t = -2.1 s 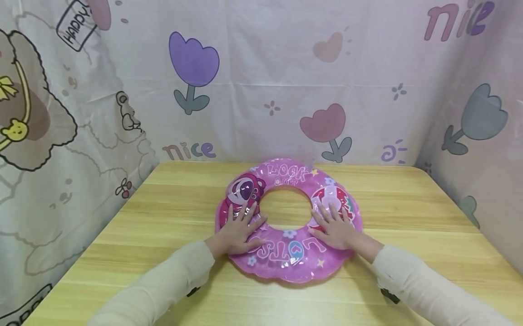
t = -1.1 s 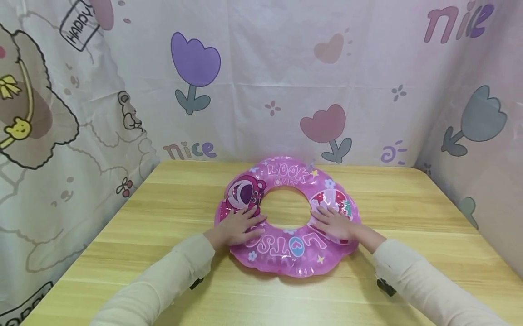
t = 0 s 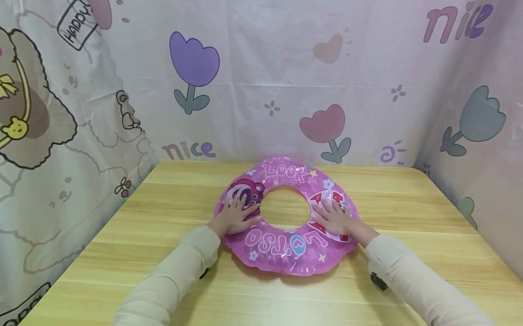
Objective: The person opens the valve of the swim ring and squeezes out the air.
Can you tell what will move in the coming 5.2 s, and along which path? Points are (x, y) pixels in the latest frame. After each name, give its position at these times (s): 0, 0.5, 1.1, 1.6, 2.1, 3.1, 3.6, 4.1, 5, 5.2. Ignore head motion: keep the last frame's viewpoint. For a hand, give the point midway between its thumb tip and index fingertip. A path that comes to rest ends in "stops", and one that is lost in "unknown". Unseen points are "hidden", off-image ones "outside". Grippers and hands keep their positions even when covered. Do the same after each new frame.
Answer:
left hand: (253, 213) (253, 211) (259, 217) (277, 241) (278, 247) (277, 251) (264, 247) (261, 247) (259, 244) (256, 237)
right hand: (309, 210) (309, 211) (298, 228) (284, 242) unknown

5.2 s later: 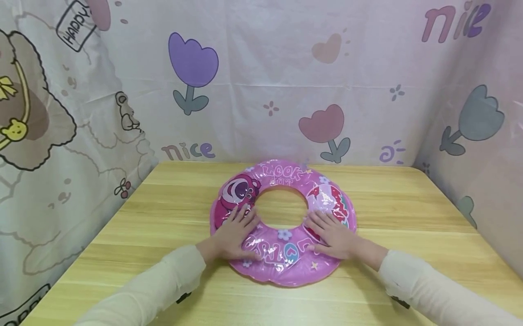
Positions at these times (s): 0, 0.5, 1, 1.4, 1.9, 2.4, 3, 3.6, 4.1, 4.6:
pink inflatable swim ring: (284, 222) (283, 220) (283, 218) (283, 217) (284, 219) (288, 223) (292, 227) (292, 228) (288, 226) (288, 223)

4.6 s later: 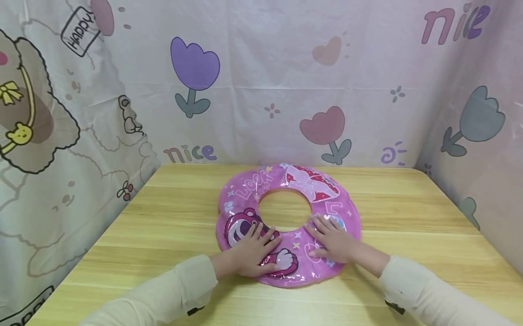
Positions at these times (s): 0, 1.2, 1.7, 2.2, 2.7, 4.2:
left hand: (276, 255) (269, 247) (268, 248) (270, 242) (277, 254) (265, 237)
right hand: (303, 241) (312, 239) (313, 239) (313, 236) (329, 220) (306, 249)

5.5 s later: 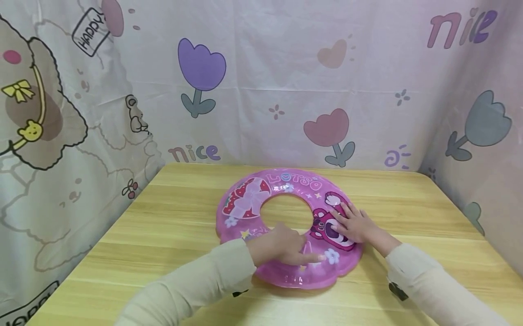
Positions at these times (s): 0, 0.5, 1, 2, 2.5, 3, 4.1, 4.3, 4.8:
left hand: (311, 250) (296, 235) (251, 202) (255, 218) unknown
right hand: (328, 221) (327, 218) (316, 234) (312, 242) (312, 242) (320, 236) (316, 239) (315, 241) (312, 243)

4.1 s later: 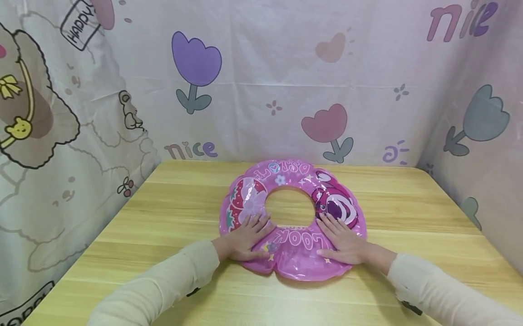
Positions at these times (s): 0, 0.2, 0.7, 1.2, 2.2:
left hand: (268, 241) (268, 242) (269, 242) (275, 248) (268, 255)
right hand: (315, 237) (314, 238) (311, 241) (288, 250) (294, 261)

